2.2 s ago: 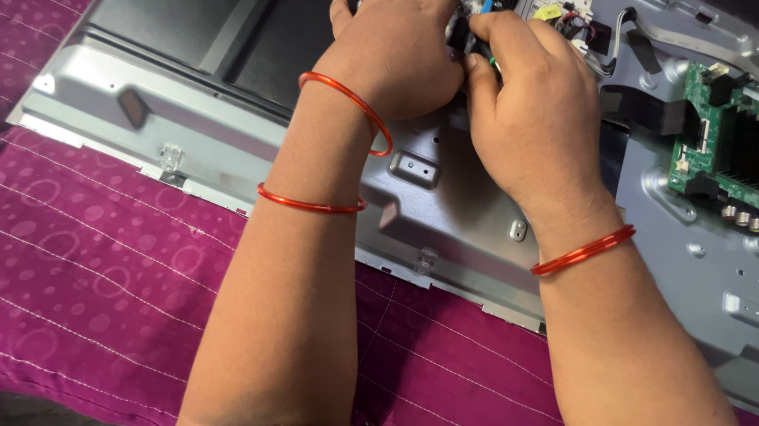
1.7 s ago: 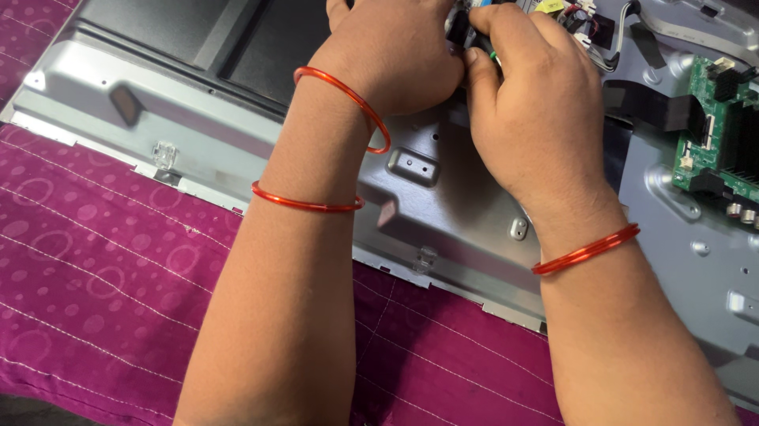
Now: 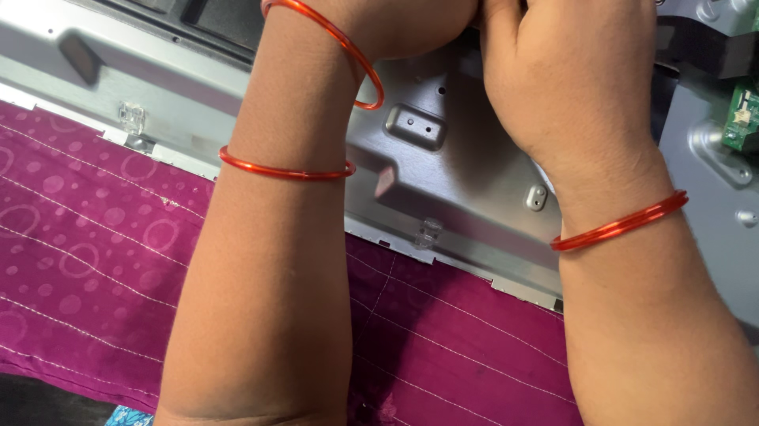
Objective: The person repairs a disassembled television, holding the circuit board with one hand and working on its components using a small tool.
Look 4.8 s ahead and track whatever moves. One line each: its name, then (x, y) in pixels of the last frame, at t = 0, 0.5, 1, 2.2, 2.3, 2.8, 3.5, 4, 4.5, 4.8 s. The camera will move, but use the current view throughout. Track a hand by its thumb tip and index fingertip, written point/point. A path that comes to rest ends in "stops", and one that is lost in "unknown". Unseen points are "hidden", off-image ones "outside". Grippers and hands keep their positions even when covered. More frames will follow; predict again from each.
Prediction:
right hand: outside/(502, 5) outside/(502, 5) outside outside outside outside outside outside outside outside

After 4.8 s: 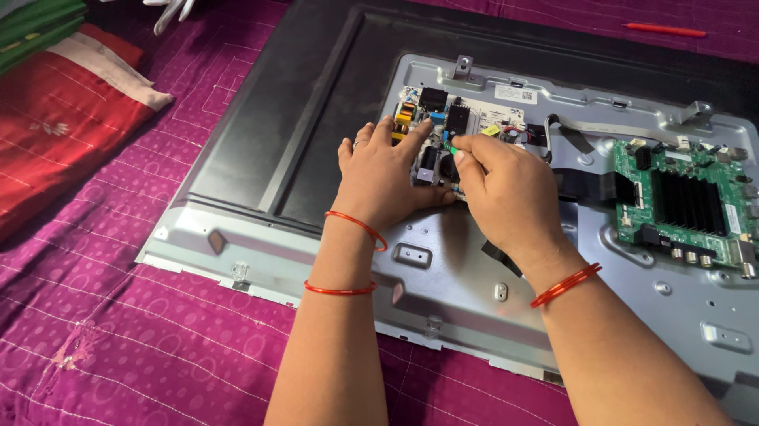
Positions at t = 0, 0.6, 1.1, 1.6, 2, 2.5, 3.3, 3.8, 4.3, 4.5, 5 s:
small green-handled screwdriver: (454, 150) (453, 151) (458, 153) (455, 154) (453, 150) (444, 154) (446, 149) (437, 155) (437, 156) (435, 157) (451, 136)
left hand: (452, 203)/(426, 120) (454, 202)/(431, 124) (451, 203)/(432, 131) (453, 200)/(430, 130) (427, 211)/(413, 124) (425, 204)/(415, 131) (427, 203)/(408, 116) (426, 199)/(411, 124) (430, 199)/(407, 121) (429, 200)/(410, 124) (454, 181)/(409, 110)
right hand: (460, 152)/(456, 142) (455, 153)/(453, 145) (466, 154)/(460, 150) (455, 160)/(456, 151) (456, 153)/(452, 143) (447, 160)/(444, 150) (447, 158)/(444, 145) (437, 161)/(437, 148) (437, 163)/(437, 152) (436, 166)/(434, 151) (454, 148)/(451, 129)

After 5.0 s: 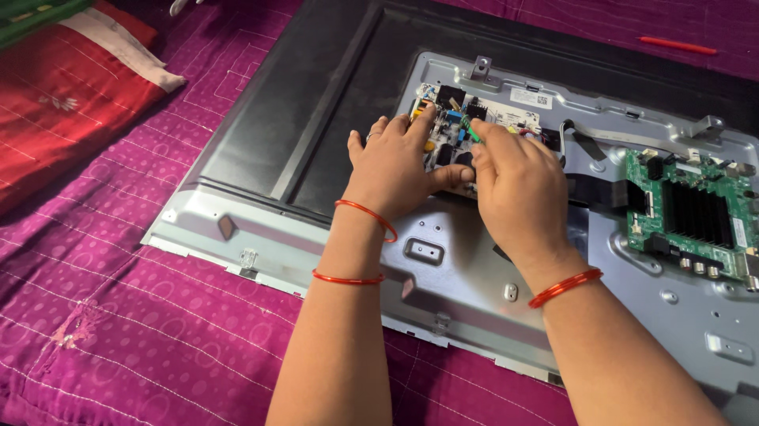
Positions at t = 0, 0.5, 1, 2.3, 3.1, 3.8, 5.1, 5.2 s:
small green-handled screwdriver: (473, 134) (464, 143) (461, 142) (475, 143) hidden hidden hidden hidden
white power supply circuit board: (477, 141) (475, 142) (475, 141) (482, 130) (485, 128) (476, 133) stops
left hand: (471, 179)/(428, 106) (469, 178)/(431, 112) (465, 175)/(430, 110) (468, 175)/(438, 118) (469, 174)/(442, 118) (466, 186)/(428, 100) (465, 177)/(430, 111) (464, 175)/(431, 111)
right hand: (477, 146)/(474, 127) (468, 147)/(463, 134) (466, 150)/(460, 136) (482, 152)/(476, 134) (480, 159)/(478, 138) (476, 155)/(475, 137) (474, 156)/(470, 139) (470, 154)/(469, 137)

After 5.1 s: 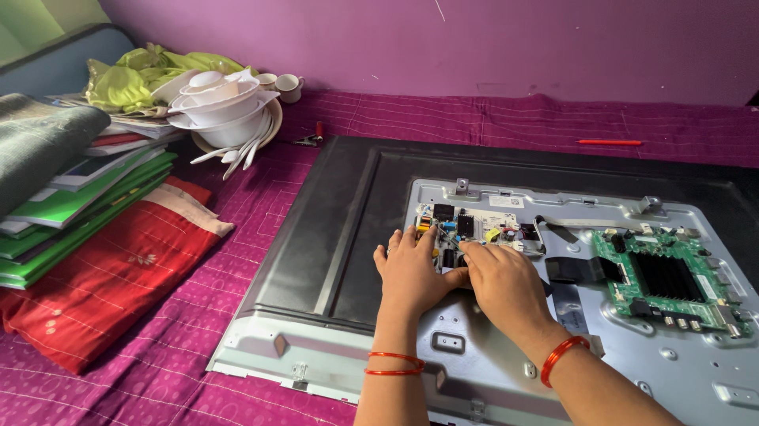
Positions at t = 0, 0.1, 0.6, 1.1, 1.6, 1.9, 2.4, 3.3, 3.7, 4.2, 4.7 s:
small green-handled screwdriver: hidden hidden (451, 235) (469, 227) (469, 230) (468, 233) (468, 237) (475, 235) (478, 233) stops
left hand: (468, 275)/(431, 227) (467, 273)/(431, 227) (465, 271)/(432, 226) (471, 274)/(417, 217) (467, 272)/(414, 219) (452, 259)/(409, 232) (457, 261)/(411, 231) (443, 248)/(409, 223) (423, 246)/(411, 223) stops
right hand: (471, 260)/(465, 247) (468, 258)/(464, 246) (442, 237)/(445, 225) (466, 228)/(460, 221) (462, 231)/(457, 221) (463, 234)/(456, 226) (466, 238)/(461, 231) (469, 234)/(464, 231) (470, 231)/(466, 229) (473, 232)/(467, 230) (477, 229)/(469, 232)

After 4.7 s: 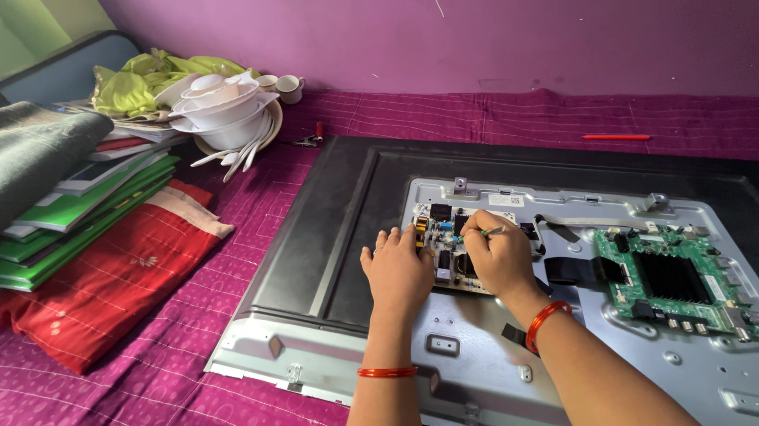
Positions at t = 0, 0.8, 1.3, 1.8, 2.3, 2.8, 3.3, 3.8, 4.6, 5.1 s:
small green-handled screwdriver: (482, 233) (472, 234) (474, 235) (474, 232) (468, 242) (463, 248) (462, 249) (463, 246) (449, 243) (451, 238)
left hand: (424, 251)/(409, 226) (427, 248)/(409, 225) (427, 248)/(409, 224) (424, 250)/(408, 225) (413, 248)/(395, 227) (416, 252)/(408, 239) stops
right hand: (474, 231)/(467, 234) (462, 233)/(458, 231) (464, 233)/(461, 232) (465, 230)/(461, 229) (466, 239)/(455, 245) (454, 248)/(448, 249) (448, 250)/(443, 248) (450, 254)/(450, 244) (437, 252)/(437, 249) (438, 249)/(438, 249)

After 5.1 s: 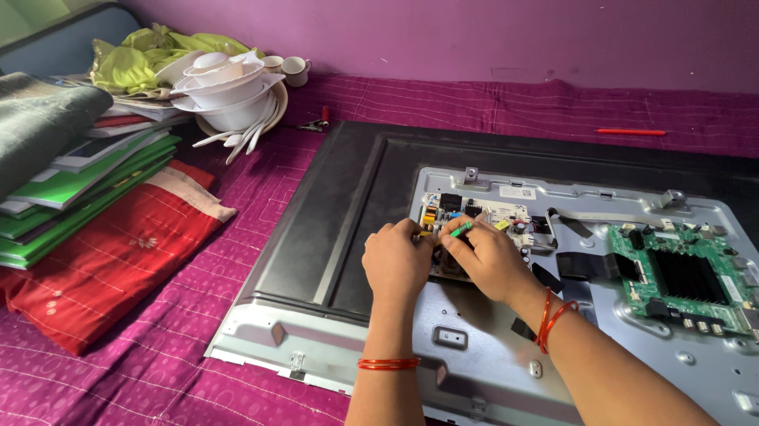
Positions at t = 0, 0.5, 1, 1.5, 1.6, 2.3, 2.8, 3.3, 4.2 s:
small green-handled screwdriver: (461, 230) (465, 233) (458, 233) (452, 248) (452, 252) (450, 258) (450, 256) (452, 255) (452, 246)
left hand: (432, 238)/(417, 235) (434, 256)/(417, 234) (421, 272)/(417, 239) (423, 269)/(416, 240) (422, 268)/(417, 240) (429, 268)/(417, 237) (420, 265)/(417, 238) (416, 263)/(415, 238) (412, 268)/(412, 243)
right hand: (448, 240)/(447, 240) (451, 245)/(451, 246) (439, 249)/(449, 248) (435, 263)/(443, 259) (435, 266)/(445, 261) (434, 270)/(439, 261) (433, 269)/(436, 260) (437, 263)/(439, 255) (435, 256)/(442, 247)

